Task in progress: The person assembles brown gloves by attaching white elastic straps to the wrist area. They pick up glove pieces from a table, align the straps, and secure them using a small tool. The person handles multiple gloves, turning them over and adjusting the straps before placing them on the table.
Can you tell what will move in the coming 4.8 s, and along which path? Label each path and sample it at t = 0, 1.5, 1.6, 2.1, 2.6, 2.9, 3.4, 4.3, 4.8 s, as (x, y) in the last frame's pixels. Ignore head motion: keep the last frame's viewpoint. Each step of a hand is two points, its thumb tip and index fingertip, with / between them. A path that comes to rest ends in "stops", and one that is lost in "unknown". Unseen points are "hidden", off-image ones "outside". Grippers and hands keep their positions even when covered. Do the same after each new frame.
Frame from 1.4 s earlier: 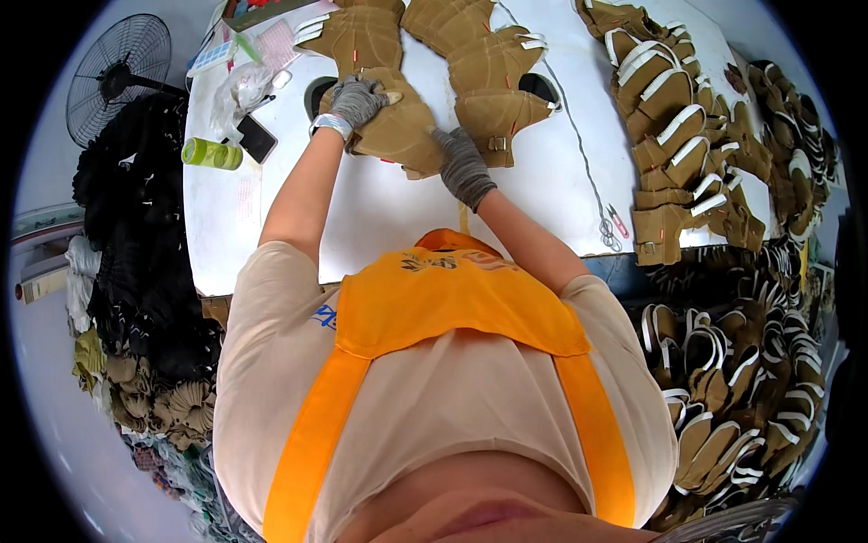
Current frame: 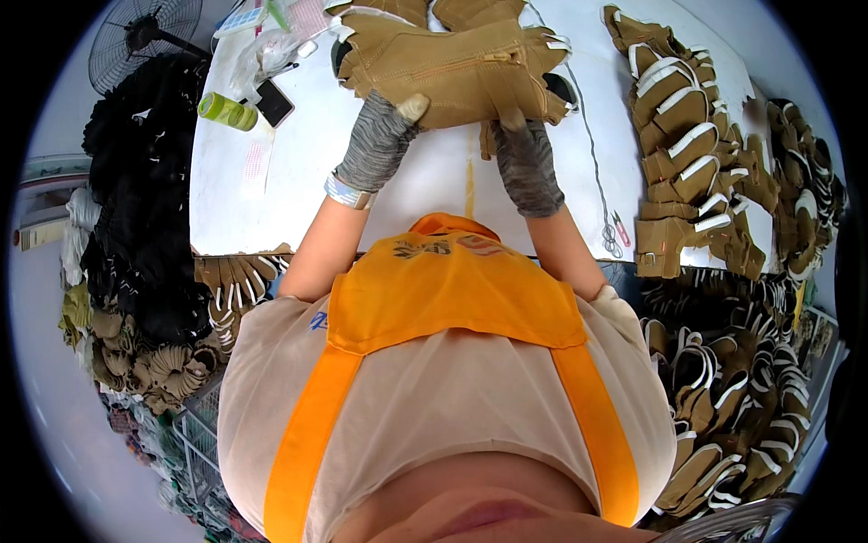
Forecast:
brown zippered boot upper: (441, 75) (454, 48) (451, 37) (468, 30) (481, 36) (468, 35) (473, 35) (422, 53) (383, 57)
left hand: (426, 103)/(426, 75) (444, 96)/(418, 53) (474, 107)/(453, 64) (469, 112)/(456, 78) (459, 113)/(450, 91) (470, 118)/(452, 89) (471, 121)/(455, 89) (347, 53)/(342, 37) (376, 66)/(411, 74)
right hand: (516, 104)/(509, 88) (507, 68)/(465, 79) (517, 68)/(466, 72) (491, 84)/(441, 97) (473, 109)/(459, 95) (499, 103)/(471, 88) (495, 103)/(469, 96) (482, 94)/(468, 103) (418, 108)/(416, 88)

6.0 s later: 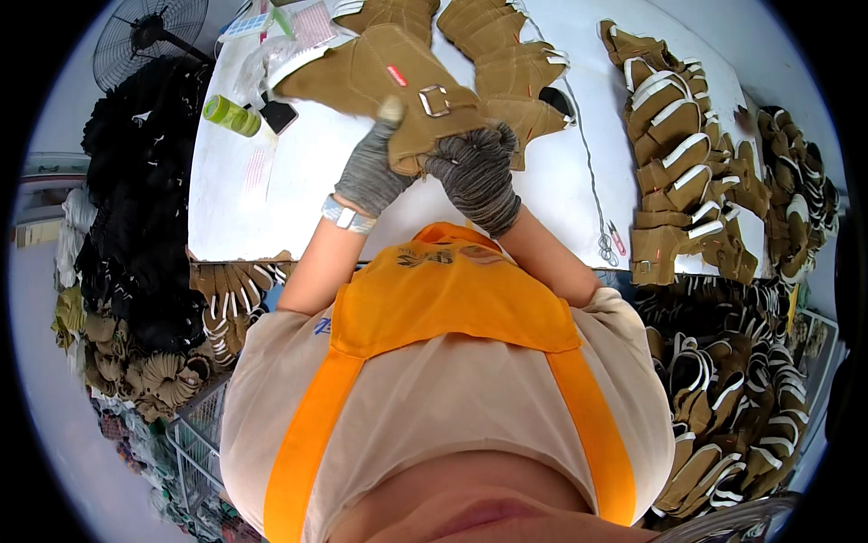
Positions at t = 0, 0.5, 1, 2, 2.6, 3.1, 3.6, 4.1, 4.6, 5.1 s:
brown zippered boot upper: (400, 92) (399, 84) (419, 115) (402, 206) stops
brown zippered boot upper: (394, 93) (394, 93) (394, 93) (394, 93) (421, 47) (412, 51) (433, 45) (481, 26) (462, 24) (493, 69)
left hand: (389, 102)/(429, 95) (399, 110)/(413, 92) (398, 120)/(418, 117) (354, 174)/(315, 162) (431, 135)/(424, 107) (360, 134)/(363, 101) (416, 63)/(392, 47) (391, 48)/(386, 39) (395, 50)/(401, 48) (412, 58)/(407, 38)
right hand: (436, 164)/(432, 156) (479, 110)/(503, 81) (453, 91)/(444, 93) (419, 145)/(403, 114) (427, 142)/(413, 118) (442, 131)/(424, 107) (459, 130)/(457, 103) (504, 154)/(497, 143) (523, 82)/(526, 81) (501, 92)/(488, 81)

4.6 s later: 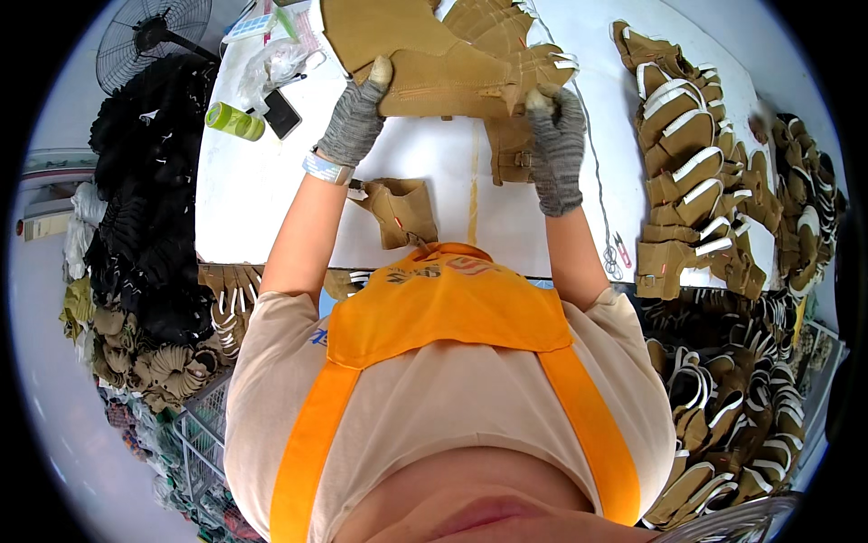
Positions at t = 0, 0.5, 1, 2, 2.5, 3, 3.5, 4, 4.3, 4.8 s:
brown zippered boot upper: (427, 68) (439, 84) (492, 55) (496, 64) (450, 87) (413, 81) (404, 112) (412, 102) (424, 113) (416, 112)
left hand: (387, 63)/(398, 57) (402, 75)/(400, 50) (502, 142)/(483, 91) (457, 118)/(451, 105) (428, 79)/(424, 62) (440, 114)/(451, 113) (437, 147)/(433, 112) (424, 126)/(446, 101) (427, 133)/(454, 114) (424, 151)/(425, 116)
right hand: (525, 95)/(529, 91) (497, 111)/(487, 95) (549, 103)/(479, 88) (491, 136)/(489, 108) (521, 102)/(525, 96) (455, 150)/(455, 132) (465, 132)/(479, 128) (458, 138)/(471, 129) (499, 106)/(522, 101) (527, 89)/(565, 54)

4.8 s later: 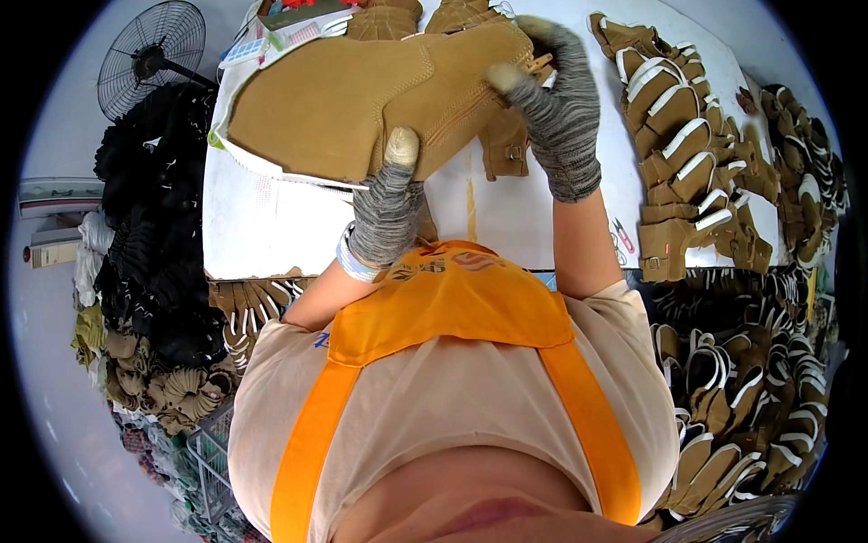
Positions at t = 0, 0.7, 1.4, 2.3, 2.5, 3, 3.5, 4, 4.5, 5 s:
brown zippered boot upper: (393, 102) (386, 86) (404, 72) (402, 114) (394, 109) (377, 132) (403, 179) (406, 192) (398, 189) (398, 189)
left hand: (402, 134)/(406, 109) (396, 135)/(375, 98) (387, 87)/(410, 85) (375, 86)/(347, 66) (335, 77)/(356, 67) (362, 205)/(359, 179) (367, 202)/(366, 189) (381, 216)/(386, 187) (377, 78)/(366, 64) (383, 72)/(372, 68)
right hand: (488, 68)/(521, 34) (555, 53)/(528, 31) (437, 145)/(450, 89) (428, 95)/(447, 71) (418, 93)/(443, 64) (387, 125)/(399, 114) (408, 192)/(426, 175) (423, 188)/(428, 192) (431, 117)/(425, 90) (467, 138)/(462, 110)

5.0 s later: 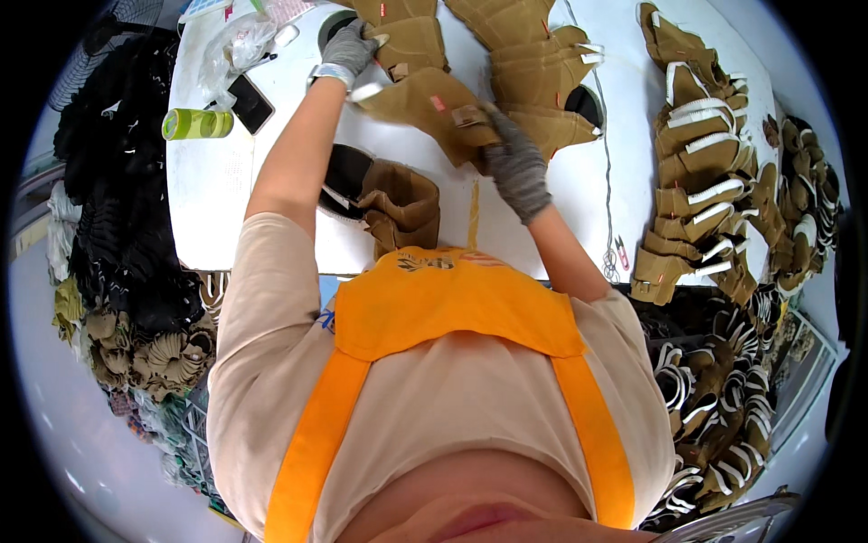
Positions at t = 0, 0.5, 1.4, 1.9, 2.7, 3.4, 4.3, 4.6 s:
brown zippered boot upper: (437, 111) (476, 86) (467, 191) (458, 218) (484, 196) (559, 148) (490, 132) (500, 181)
left hand: (383, 35)/(368, 27) (321, 75)/(373, 49) (443, 219)/(432, 148) (436, 217)/(430, 147) (437, 199)/(427, 118) (517, 208)/(511, 181) (458, 122)/(476, 107) (490, 157)/(502, 156)
right hand: (484, 143)/(483, 109) (515, 163)/(530, 130) (510, 204)/(518, 182) (587, 211)/(565, 178) (576, 199)/(530, 156) (535, 178)/(531, 156) (550, 188)/(575, 160) (512, 200)/(523, 174)

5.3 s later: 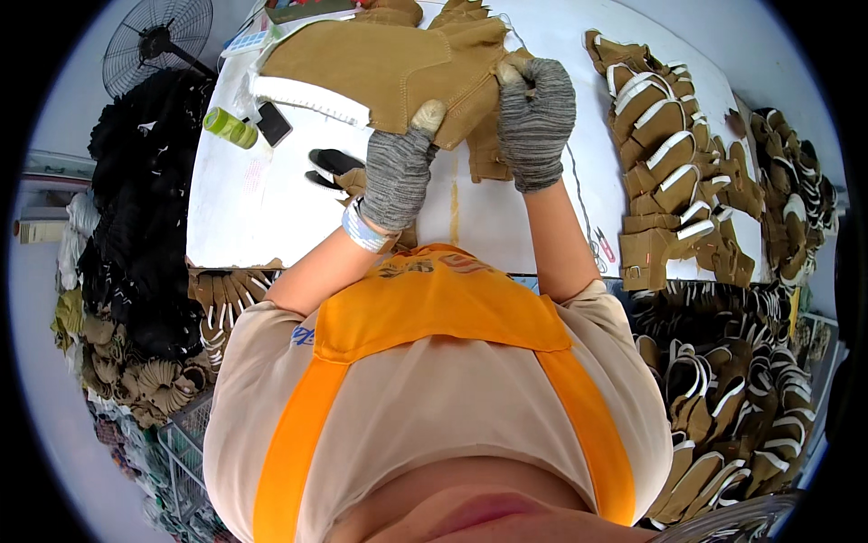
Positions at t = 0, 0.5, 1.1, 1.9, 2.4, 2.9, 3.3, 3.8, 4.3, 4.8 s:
brown zippered boot upper: (400, 79) (423, 82) (495, 103) (502, 97) (511, 103) (515, 107) (496, 104) (453, 104) (370, 107) (359, 102)
left hand: (437, 105)/(436, 89) (427, 103)/(453, 94) (473, 123)/(494, 113) (500, 94)/(532, 107) (508, 117)/(508, 106) (479, 111)/(493, 102) (498, 141)/(495, 108) (467, 126)/(451, 118) (322, 69)/(316, 67) (278, 74)/(306, 70)
right hand: (503, 70)/(510, 75) (472, 102)/(490, 110) (584, 94)/(591, 89) (518, 163)/(521, 157) (585, 122)/(582, 106) (585, 84)/(558, 80) (576, 103)/(556, 83) (491, 94)/(482, 94) (410, 82)/(420, 67) (390, 76)/(390, 72)

